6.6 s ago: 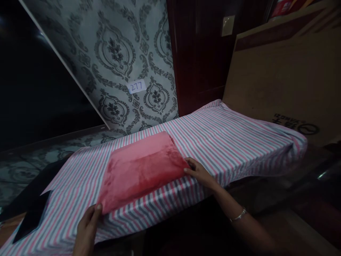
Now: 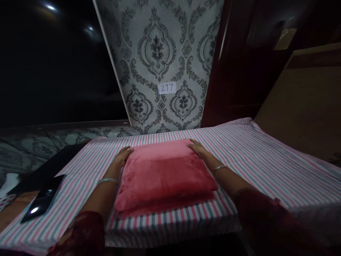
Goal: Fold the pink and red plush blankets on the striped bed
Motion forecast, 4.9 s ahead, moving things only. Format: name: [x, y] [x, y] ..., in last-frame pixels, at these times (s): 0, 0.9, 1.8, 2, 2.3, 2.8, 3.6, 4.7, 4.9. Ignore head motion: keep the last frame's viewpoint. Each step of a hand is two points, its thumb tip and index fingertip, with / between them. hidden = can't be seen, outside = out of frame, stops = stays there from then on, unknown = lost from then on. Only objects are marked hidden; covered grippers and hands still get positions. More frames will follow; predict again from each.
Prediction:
left hand: [135, 151]/[132, 146] [131, 194]/[128, 189] [137, 178]/[132, 170] [160, 157]/[157, 146] [163, 160]/[159, 151] [163, 161]/[157, 152] [158, 154]/[157, 148] [166, 188]/[164, 173] [162, 189]/[159, 174]
right hand: [187, 146]/[187, 139] [205, 182]/[209, 183] [199, 170]/[198, 162] [171, 157]/[169, 146] [171, 157]/[169, 149] [173, 158]/[173, 150] [164, 153]/[162, 148] [176, 180]/[175, 168] [183, 180]/[181, 167]

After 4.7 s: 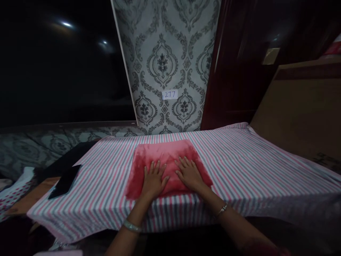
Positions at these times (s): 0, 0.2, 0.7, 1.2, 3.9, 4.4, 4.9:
left hand: [168, 178]/[166, 166] [164, 178]/[162, 167] [143, 188]/[139, 175] [174, 192]/[176, 175] unknown
right hand: [176, 172]/[175, 162] [182, 171]/[181, 162] [199, 175]/[198, 164] [198, 174]/[198, 162] unknown

